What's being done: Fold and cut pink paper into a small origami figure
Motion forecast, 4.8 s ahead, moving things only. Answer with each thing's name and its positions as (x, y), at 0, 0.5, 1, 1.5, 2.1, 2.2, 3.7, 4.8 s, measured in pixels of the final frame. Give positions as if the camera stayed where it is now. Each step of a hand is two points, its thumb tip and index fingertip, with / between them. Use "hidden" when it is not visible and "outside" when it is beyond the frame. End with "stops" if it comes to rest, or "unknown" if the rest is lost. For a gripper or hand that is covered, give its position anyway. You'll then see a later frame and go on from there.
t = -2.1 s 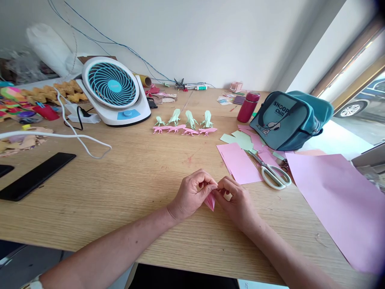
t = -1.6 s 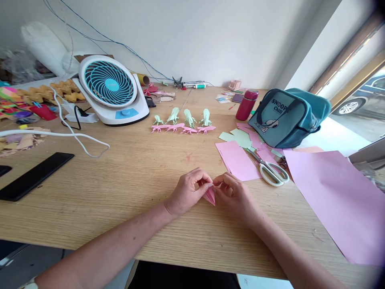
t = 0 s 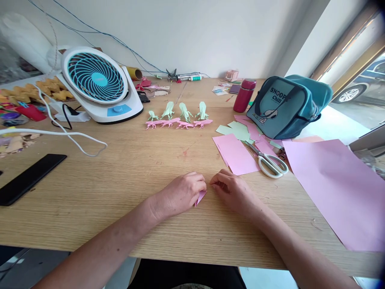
small folded pink paper: (200, 196) (197, 200) (204, 184) (210, 184) (208, 183) (205, 180) (204, 182) (210, 182)
left hand: (199, 191)/(198, 203) (201, 191)/(201, 192) (210, 180)/(206, 182) (209, 180)/(207, 186) (205, 177)/(204, 182) (202, 172)/(201, 178) (208, 176)/(208, 175) (208, 174)/(208, 184)
right hand: (217, 185)/(211, 189) (216, 185)/(210, 188) (208, 185)/(209, 191) (212, 183)/(211, 188) (216, 183)/(211, 187) (217, 181)/(215, 187) (210, 181)/(218, 189) (210, 176)/(215, 183)

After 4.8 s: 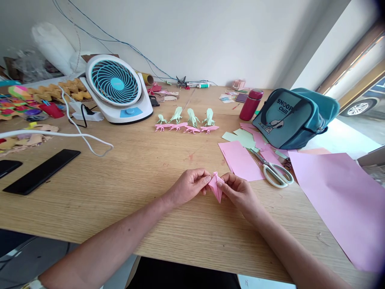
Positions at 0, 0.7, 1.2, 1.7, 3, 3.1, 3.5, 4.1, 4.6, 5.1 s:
small folded pink paper: (216, 186) (216, 182) (216, 183) (214, 187) (210, 192) (210, 193) (212, 194) (217, 191) (219, 196) (212, 194)
left hand: (214, 178)/(214, 188) (218, 181)/(216, 188) (218, 179)/(221, 178) (222, 185)/(220, 185) (212, 184)/(220, 182) (212, 184)/(221, 181) (215, 182)/(223, 183) (215, 181)/(225, 184) (217, 190)/(228, 186) (215, 183)/(223, 195)
right hand: (217, 180)/(220, 188) (217, 184)/(218, 178) (220, 187)/(217, 171) (219, 186)/(212, 180) (219, 192)/(207, 181) (218, 193)/(208, 183) (220, 190)/(212, 186) (228, 184)/(218, 181) (224, 190)/(217, 187) (222, 193)/(218, 190)

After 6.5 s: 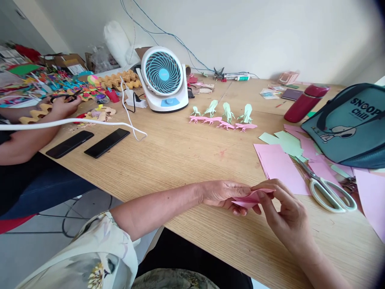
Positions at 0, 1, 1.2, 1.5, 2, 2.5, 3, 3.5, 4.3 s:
small folded pink paper: (250, 198) (249, 182) (249, 183) (248, 183) (253, 183) (251, 185) (244, 191) (246, 190) (250, 192)
left hand: (255, 191)/(269, 203) (246, 174)/(254, 187) (249, 175)/(250, 188) (247, 174)/(248, 185) (253, 188)/(252, 187) (251, 187)/(244, 185) (248, 173)/(242, 185) (251, 178)/(256, 184) (255, 181)/(263, 200)
right hand: (259, 194)/(254, 198) (254, 190)/(254, 177) (254, 191)/(254, 178) (251, 193)/(251, 180) (254, 190)/(253, 179) (251, 187)/(249, 189) (248, 189)/(251, 192) (249, 189)/(249, 191) (257, 185)/(258, 192)

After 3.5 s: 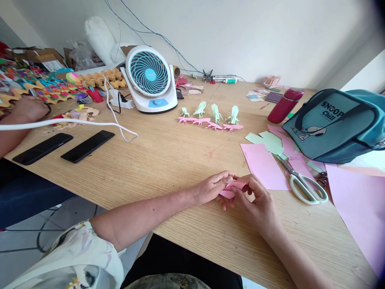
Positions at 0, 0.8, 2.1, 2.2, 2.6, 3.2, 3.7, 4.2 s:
small folded pink paper: (232, 189) (235, 191) (237, 195) (237, 195) (234, 189) (234, 191) (238, 185) (238, 187)
left hand: (236, 177)/(242, 183) (239, 180)/(247, 198) (245, 193)/(249, 201) (245, 192)/(250, 201) (244, 187)/(248, 191) (240, 185)/(249, 186) (241, 186)/(244, 182) (240, 184)/(241, 179)
right hand: (235, 188)/(234, 190) (241, 184)/(243, 190) (249, 186)/(246, 186) (248, 187)/(246, 186) (245, 191)/(240, 184) (242, 187)/(239, 184) (241, 189)/(237, 183) (242, 190)/(236, 187)

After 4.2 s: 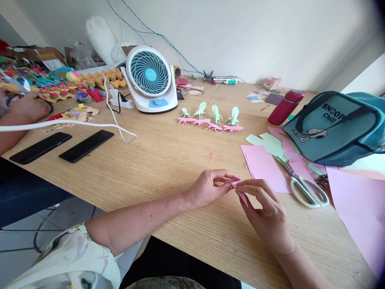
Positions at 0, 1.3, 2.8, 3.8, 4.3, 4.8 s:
left hand: (240, 186)/(241, 181) (238, 188)/(237, 187) (236, 185)/(235, 186) (237, 186)/(232, 188) (235, 185)/(231, 188) (238, 186)/(234, 183)
right hand: (242, 193)/(236, 190) (238, 199)/(230, 193) (236, 189)/(236, 190) (237, 187)/(236, 190) (237, 186)/(236, 189) (241, 184)/(238, 183)

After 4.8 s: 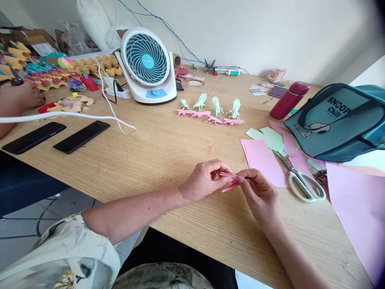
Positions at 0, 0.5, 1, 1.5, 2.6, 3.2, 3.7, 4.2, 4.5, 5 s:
left hand: (236, 180)/(232, 177) (235, 180)/(231, 179) (233, 182)/(233, 179) (227, 176)/(236, 178) (230, 179)/(232, 180) (231, 176)/(226, 176) (234, 175)/(227, 175) (232, 173)/(228, 173) stops
right hand: (239, 178)/(236, 177) (236, 179)/(234, 178) (236, 181)/(234, 179) (237, 181)/(235, 180) (238, 180)/(237, 185) stops

